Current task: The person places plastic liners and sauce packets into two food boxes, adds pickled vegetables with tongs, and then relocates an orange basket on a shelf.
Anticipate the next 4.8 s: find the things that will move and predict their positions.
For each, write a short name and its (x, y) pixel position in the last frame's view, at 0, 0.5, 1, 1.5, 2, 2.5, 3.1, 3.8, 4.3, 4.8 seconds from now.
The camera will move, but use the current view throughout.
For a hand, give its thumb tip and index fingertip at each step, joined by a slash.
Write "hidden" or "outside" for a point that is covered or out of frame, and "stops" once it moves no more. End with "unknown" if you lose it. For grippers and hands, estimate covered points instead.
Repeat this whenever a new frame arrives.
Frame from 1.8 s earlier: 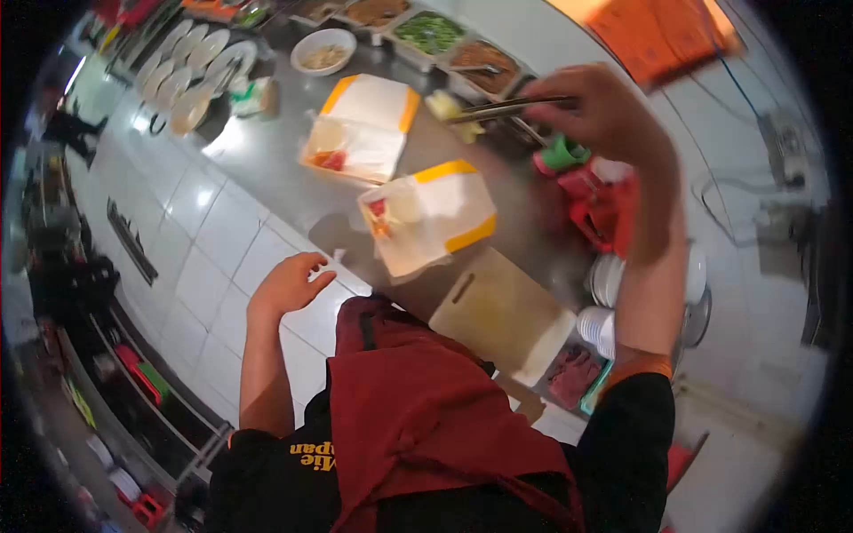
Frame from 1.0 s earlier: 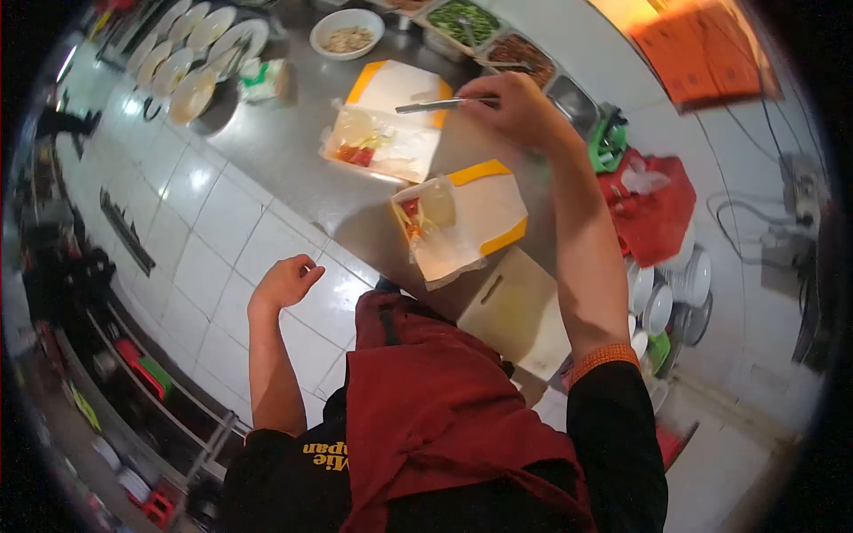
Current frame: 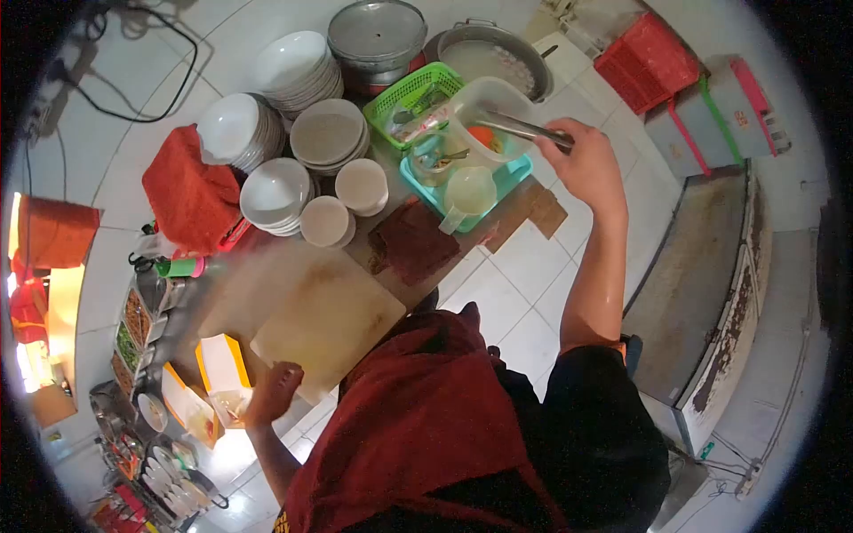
metal tongs: (513, 127) (475, 121) (441, 118) (270, 250) (221, 414) (229, 413) (194, 436) (196, 444) (191, 423) (196, 436)
left hand: (300, 374)/(297, 370) (334, 443)/(344, 444) (339, 453)/(348, 454) (332, 443)/(340, 445) (327, 481)/(335, 479) (290, 478)/(297, 476) (287, 474)/(294, 471) (213, 459)/(225, 459) (271, 478)/(278, 483) (324, 481)/(330, 481)
right hand: (541, 139)/(552, 130) (432, 150)/(431, 144) (459, 106)/(457, 98) (286, 236)/(281, 222) (227, 414)/(229, 407) (232, 414)/(233, 405) (199, 439)/(197, 429) (201, 445)/(211, 450) (194, 422)/(188, 415) (197, 438)/(194, 430)

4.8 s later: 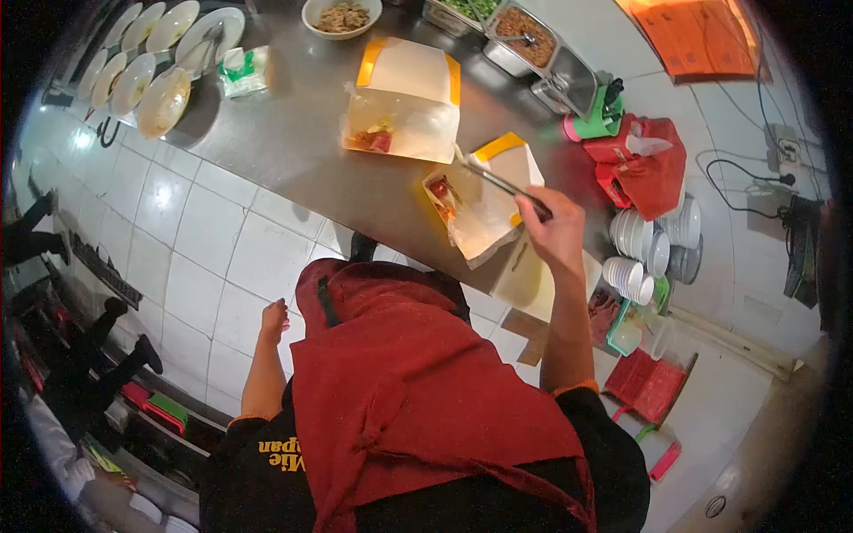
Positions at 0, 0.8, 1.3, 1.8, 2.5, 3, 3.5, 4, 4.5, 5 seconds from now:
metal tongs: (501, 184) (497, 220) (520, 222) (679, 349) (657, 331) hidden hidden hidden hidden hidden
pale green vegetable pieces: (460, 155) (455, 187) stops
left hand: (282, 300)/(287, 307) (297, 277)/(299, 287) (301, 270)/(304, 279) (330, 248)/(324, 261) (435, 306)/(432, 319) (512, 328)/(506, 332) (330, 331)/(326, 334) (304, 246)/(302, 249) (391, 206)/(387, 201) (427, 247)/(423, 241)
right hand: (519, 199)/(527, 192) (510, 234)/(516, 228) (535, 243)/(537, 238) (677, 365)/(677, 364) (676, 336)/(667, 331) (524, 341)/(510, 364) (335, 341)/(338, 361) (309, 253)/(306, 283) (396, 215)/(372, 240) (430, 260)/(401, 267)

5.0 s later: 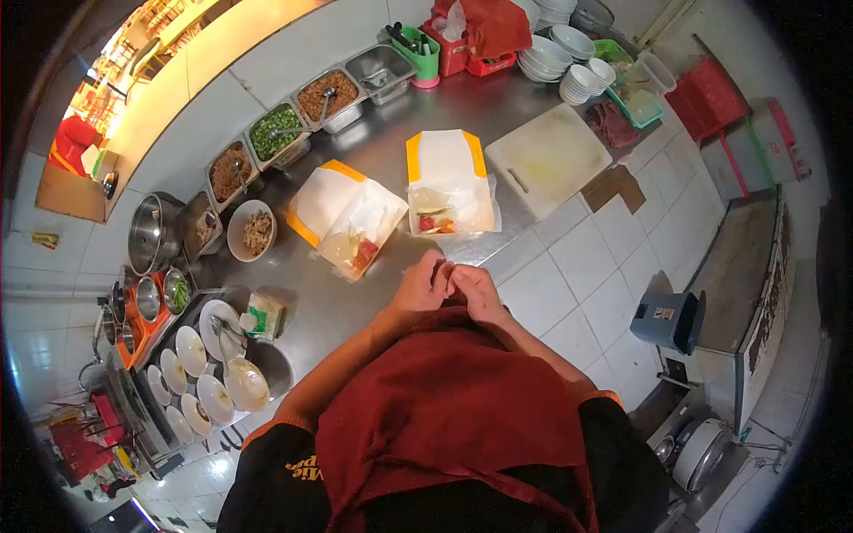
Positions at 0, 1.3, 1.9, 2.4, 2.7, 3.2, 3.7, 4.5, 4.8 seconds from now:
left hand: (449, 266)/(444, 266) (416, 259)/(413, 263) (415, 251)/(411, 255) (421, 239)/(422, 240) (434, 238)/(432, 239) (415, 213)/(407, 222) (410, 210)/(400, 216) (391, 208)/(388, 214) (356, 206)/(352, 209)
right hand: (456, 271)/(451, 293) (418, 262)/(426, 273) (416, 255)/(426, 265) (426, 240)/(433, 251) (442, 235)/(445, 249) (489, 205)/(495, 206) (494, 204)/(503, 208) (478, 187)/(489, 192) (433, 187)/(434, 196)

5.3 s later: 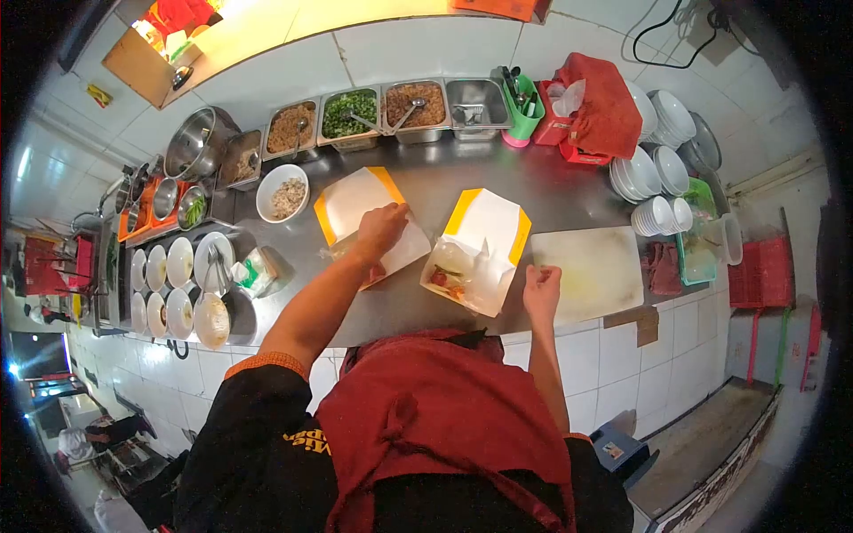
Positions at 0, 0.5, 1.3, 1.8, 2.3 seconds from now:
left hand: (404, 219)/(402, 211) (338, 238)/(338, 237) (351, 294)/(345, 286) (323, 412)/(330, 411) (365, 471)/(374, 467)
right hand: (532, 265)/(542, 269) (485, 271)/(515, 262) (517, 284)/(546, 275) (427, 202)/(443, 195) (248, 412)/(247, 401)

